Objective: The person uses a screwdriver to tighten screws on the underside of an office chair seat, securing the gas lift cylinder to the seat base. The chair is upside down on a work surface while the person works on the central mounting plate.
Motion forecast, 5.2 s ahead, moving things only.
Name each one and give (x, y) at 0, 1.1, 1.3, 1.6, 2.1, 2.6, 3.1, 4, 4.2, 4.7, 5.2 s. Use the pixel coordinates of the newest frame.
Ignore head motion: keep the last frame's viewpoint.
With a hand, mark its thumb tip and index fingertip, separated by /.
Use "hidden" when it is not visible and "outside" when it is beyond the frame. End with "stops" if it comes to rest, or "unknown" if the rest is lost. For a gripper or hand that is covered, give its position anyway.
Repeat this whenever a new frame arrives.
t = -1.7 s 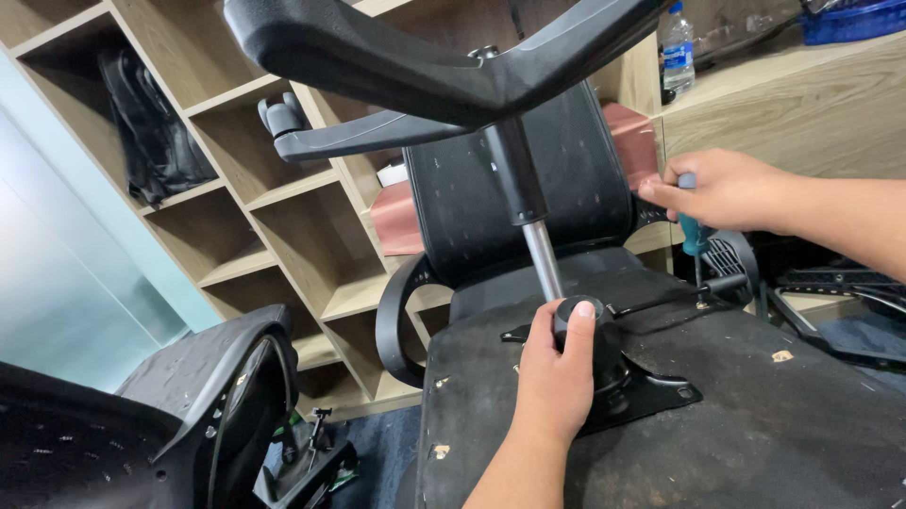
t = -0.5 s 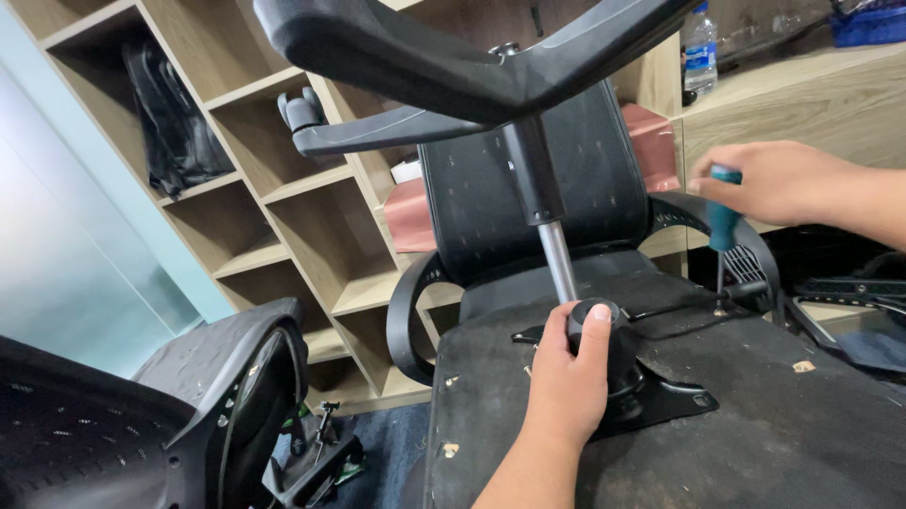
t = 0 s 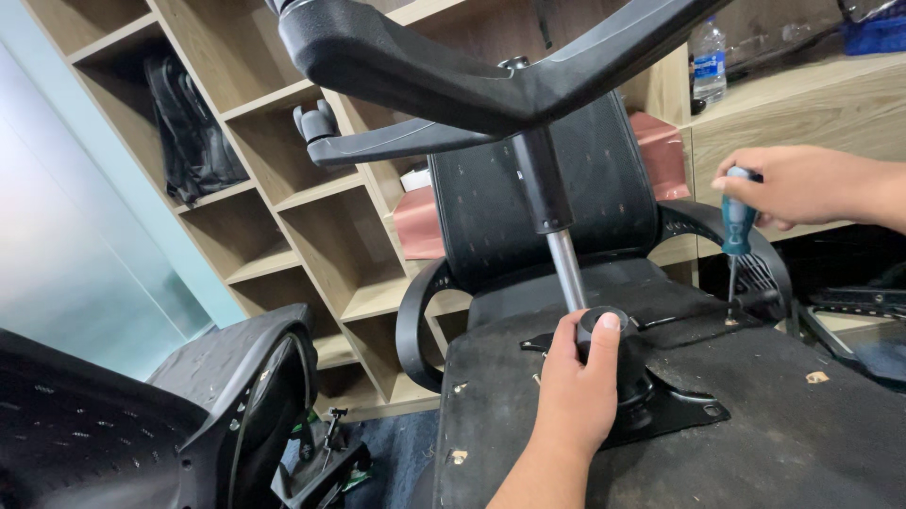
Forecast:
teal-handled screwdriver: (736, 240) (735, 240) (736, 242) (742, 239) (736, 239) (732, 244) (725, 247) (692, 193) (731, 219) (764, 319) (772, 283)
left hand: (612, 321)/(605, 318) (613, 321)/(609, 319) (614, 320)/(608, 319) (611, 320)/(605, 318) (604, 316)/(603, 316) (610, 317)/(602, 315) (612, 318)/(606, 315) (609, 317)/(601, 317) (611, 316)/(602, 311) (632, 320)/(613, 290) (759, 403)/(729, 397)
right hand: (731, 187)/(734, 191) (721, 183)/(725, 191) (715, 187)/(727, 196) (719, 184)/(746, 189) (714, 188)/(729, 194) (713, 190)/(733, 192) (676, 192)/(719, 203) (713, 158)/(737, 150) (753, 155)/(762, 160) (767, 250)/(742, 258) (799, 213)/(764, 211)

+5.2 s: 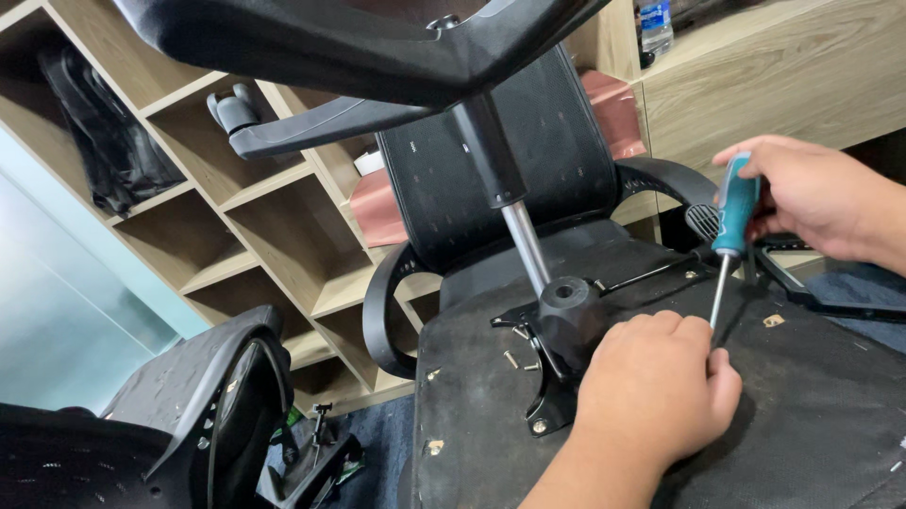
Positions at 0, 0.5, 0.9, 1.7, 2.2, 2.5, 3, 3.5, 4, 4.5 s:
teal-handled screwdriver: (731, 238) (673, 218) (665, 235) (677, 242) (722, 187) (721, 206) (687, 234) (691, 236) (698, 245) (712, 236)
small silver screw: hidden hidden hidden (620, 312) (642, 314) (642, 314) (645, 311) (644, 319) hidden hidden
left hand: (725, 360)/(697, 358) (733, 376)/(701, 367) (734, 376)/(703, 365) (735, 377)/(706, 366) (738, 378)/(713, 368) (736, 379)/(711, 368) (736, 379)/(710, 366) (735, 379)/(710, 368) (671, 354)/(652, 349) (687, 349)/(684, 348)
right hand: (749, 165)/(716, 166) (708, 196)/(711, 178) (702, 212)/(699, 195) (716, 198)/(704, 192) (784, 122)/(769, 111) (764, 135)/(748, 123) (716, 186)/(707, 165) (722, 181)/(709, 171) (726, 184)/(706, 175) (741, 173)/(719, 165)

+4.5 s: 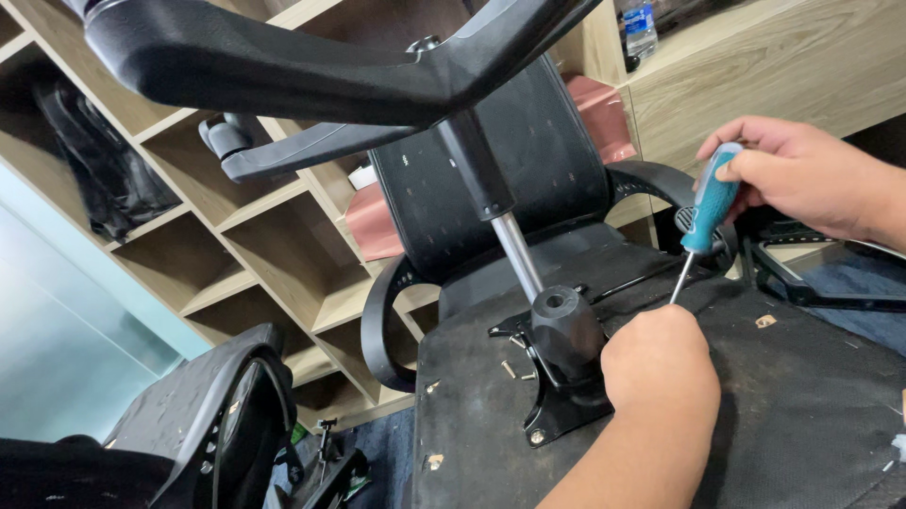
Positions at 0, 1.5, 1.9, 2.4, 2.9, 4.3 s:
teal-handled screwdriver: (699, 235) (747, 203) (771, 157) (779, 159) (785, 177) (749, 196)
left hand: (679, 349)/(676, 348) (764, 323)/(786, 288) (776, 310)/(784, 303) (773, 311)/(744, 281) (772, 312)/(724, 261) (770, 317)/(735, 277)
right hand: (724, 171)/(703, 163) (778, 133)/(757, 128) (823, 75)/(804, 73) (817, 73)/(793, 66) (795, 96)/(767, 82) (729, 150)/(696, 100)

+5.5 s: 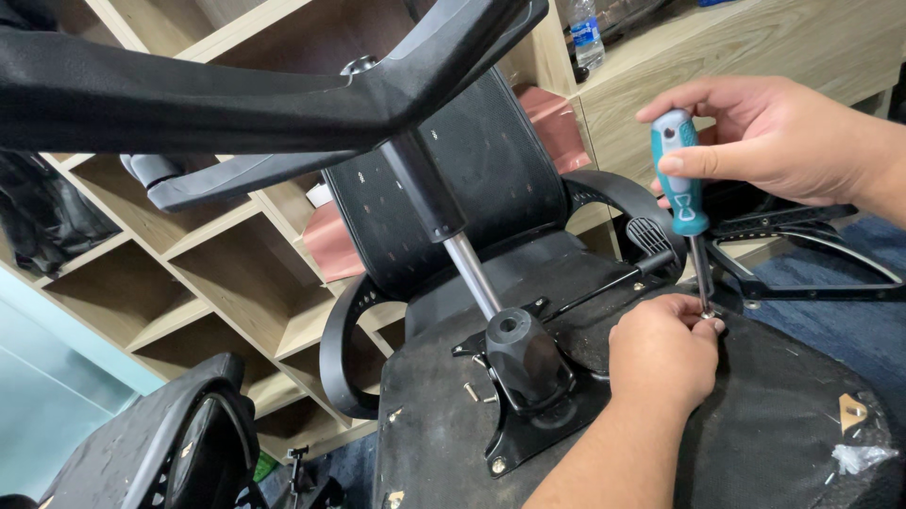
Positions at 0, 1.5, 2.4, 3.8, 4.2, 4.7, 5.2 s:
right hand: (666, 166)/(635, 126) (682, 125)/(650, 122) (686, 121)/(646, 131) (666, 147)/(634, 138) (684, 132)/(649, 129) (669, 148)/(633, 137) (665, 141)/(623, 130)

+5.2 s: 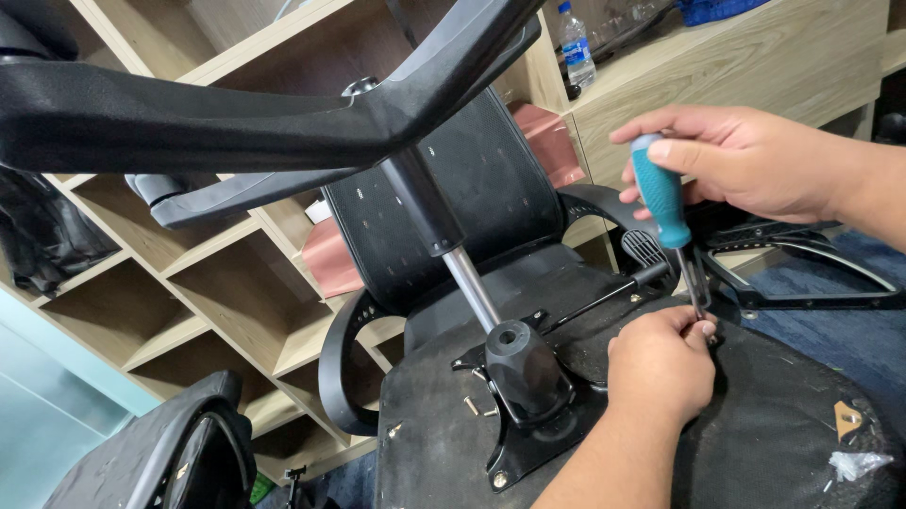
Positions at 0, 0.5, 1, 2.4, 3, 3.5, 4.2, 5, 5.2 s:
left hand: (710, 324)/(712, 327) (711, 325)/(711, 325) (715, 322)/(712, 328) (720, 326)/(698, 338) (710, 338)/(704, 325) (709, 335)/(694, 316) (713, 335)/(696, 323) (713, 325)/(707, 317) (719, 327)/(698, 324)
right hand: (658, 155)/(617, 145) (674, 138)/(627, 147) (649, 161)/(616, 156) (654, 160)/(628, 144) (649, 197)/(610, 151) (657, 177)/(621, 140) (651, 194)/(621, 157) (657, 157)/(620, 150) (652, 166)/(640, 138)

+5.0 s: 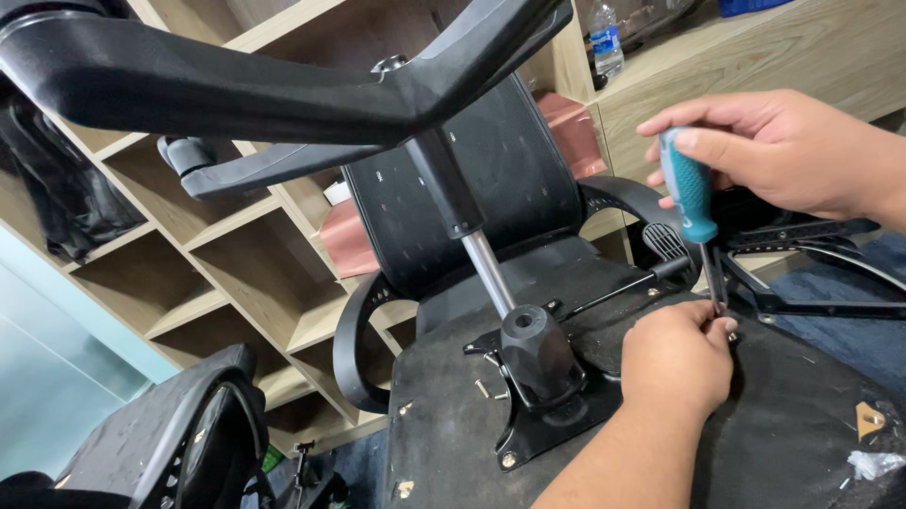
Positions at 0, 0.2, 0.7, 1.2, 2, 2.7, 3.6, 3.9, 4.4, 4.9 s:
left hand: (733, 321)/(726, 314) (739, 324)/(717, 321) (732, 331)/(709, 332) (735, 331)/(712, 333) (734, 331)/(713, 335) (733, 333)/(718, 334) (731, 332)/(718, 334) (733, 336)/(714, 334) (726, 314)/(722, 305) (741, 336)/(718, 314)
right hand: (686, 146)/(648, 138) (681, 156)/(669, 127) (663, 178)/(639, 142) (673, 149)/(643, 141) (666, 157)/(637, 153) (699, 131)/(650, 145) (684, 155)/(647, 142) (678, 168)/(651, 144) (681, 170)/(646, 148) (672, 178)/(640, 139)

